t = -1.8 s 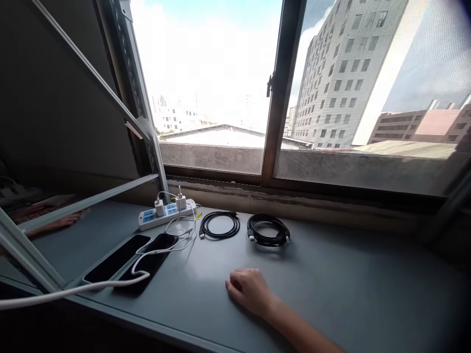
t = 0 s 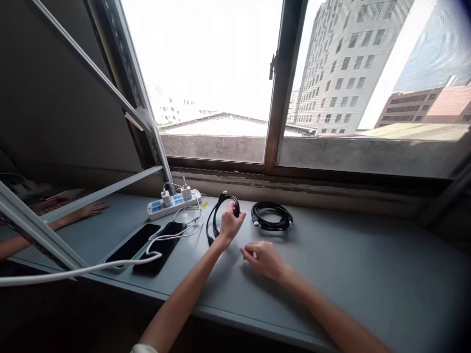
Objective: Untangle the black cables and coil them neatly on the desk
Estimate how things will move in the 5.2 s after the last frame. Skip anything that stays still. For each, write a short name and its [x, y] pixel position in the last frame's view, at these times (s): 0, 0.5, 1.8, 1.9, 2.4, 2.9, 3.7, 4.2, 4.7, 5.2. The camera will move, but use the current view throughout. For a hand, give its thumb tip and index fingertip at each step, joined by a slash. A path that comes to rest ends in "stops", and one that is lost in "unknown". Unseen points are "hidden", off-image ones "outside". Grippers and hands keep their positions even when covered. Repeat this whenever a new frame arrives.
black HDMI cable: [223, 217] [260, 190] [240, 158] [241, 161] [272, 176] [266, 161] [300, 171] [304, 192] [293, 192] [294, 178]
left hand: [242, 211]/[239, 212] [275, 193]/[266, 192] [216, 138]/[217, 153] [227, 139]/[227, 153] [222, 141]/[232, 159] [202, 144]/[213, 173] [310, 186]/[308, 192] [283, 178]/[270, 152] [268, 166]/[265, 185] [272, 161]/[260, 186]
right hand: [245, 248]/[249, 260] [263, 177]/[256, 184] unknown

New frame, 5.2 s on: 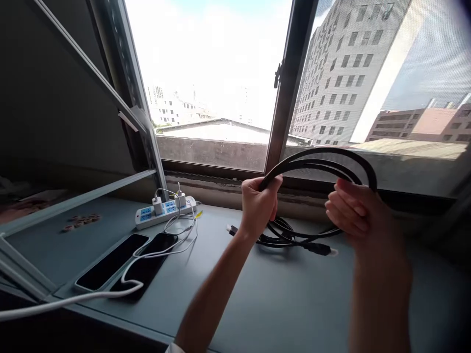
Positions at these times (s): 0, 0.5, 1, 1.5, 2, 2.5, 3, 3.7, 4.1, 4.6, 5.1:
black HDMI cable: [315, 199] [337, 195] [332, 191] [298, 189] [295, 197] [286, 197] [284, 203] [297, 206] [300, 205] [301, 200] [298, 196]
left hand: [283, 174]/[268, 203] [301, 200]/[300, 227] [303, 199]/[313, 206] [268, 178]/[275, 175] [282, 172]/[283, 172] [291, 182]/[286, 180] [267, 173]/[266, 181] [269, 162]/[258, 187] [270, 160]/[257, 189] [273, 159]/[258, 188] [264, 153]/[253, 184]
right hand: [330, 180]/[356, 215] [365, 177]/[393, 217] [363, 173]/[383, 208] [316, 176]/[318, 192] [317, 173]/[320, 194] [305, 175]/[301, 185] [291, 217]/[302, 225] [300, 204]/[307, 218] [304, 209]/[310, 207] [307, 204]/[306, 201] [309, 207]/[311, 208]

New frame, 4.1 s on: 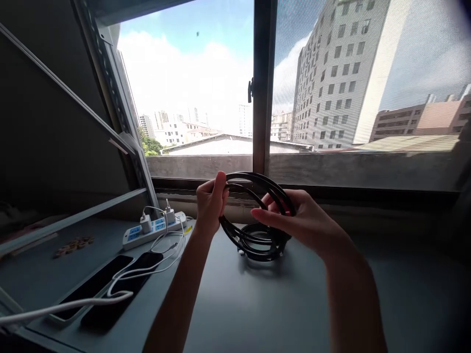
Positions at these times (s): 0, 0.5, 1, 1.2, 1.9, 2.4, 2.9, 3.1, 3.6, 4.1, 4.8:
black HDMI cable: [255, 214] [255, 209] [247, 206] [242, 203] [252, 207] [250, 199] [258, 210] [252, 203] [241, 203] [239, 207] [257, 216]
left hand: [221, 171]/[220, 200] [220, 170]/[220, 199] [206, 166]/[212, 196] [198, 163]/[208, 197] [225, 164]/[214, 200] [214, 161]/[205, 198] [228, 171]/[217, 197] [219, 168]/[211, 196] [215, 170]/[208, 189] [223, 183]/[210, 196] [250, 203]/[241, 210]
right hand: [252, 218]/[266, 215] [258, 212]/[266, 209] [257, 216]/[268, 216] [263, 211]/[265, 211] [274, 199]/[276, 205] [278, 195]/[275, 187] [266, 191]/[271, 175] [250, 201]/[265, 171] [252, 196]/[259, 193] [256, 195]/[266, 178] [277, 205]/[278, 193]

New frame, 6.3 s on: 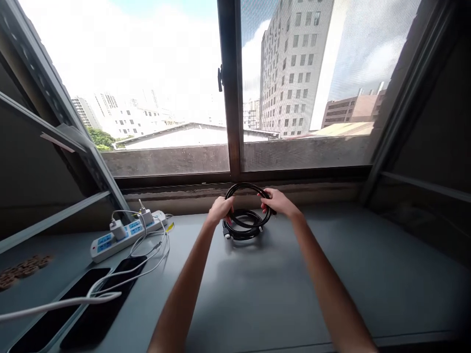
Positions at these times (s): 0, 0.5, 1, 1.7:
black HDMI cable: [247, 206] [244, 216] [247, 221] [244, 222]
left hand: [234, 200]/[235, 214] [231, 216]/[225, 219] [232, 214]/[224, 208] [216, 247]/[214, 257]
right hand: [260, 199]/[258, 198] [252, 213]/[253, 213] [251, 212]/[253, 207] [270, 218]/[273, 219]

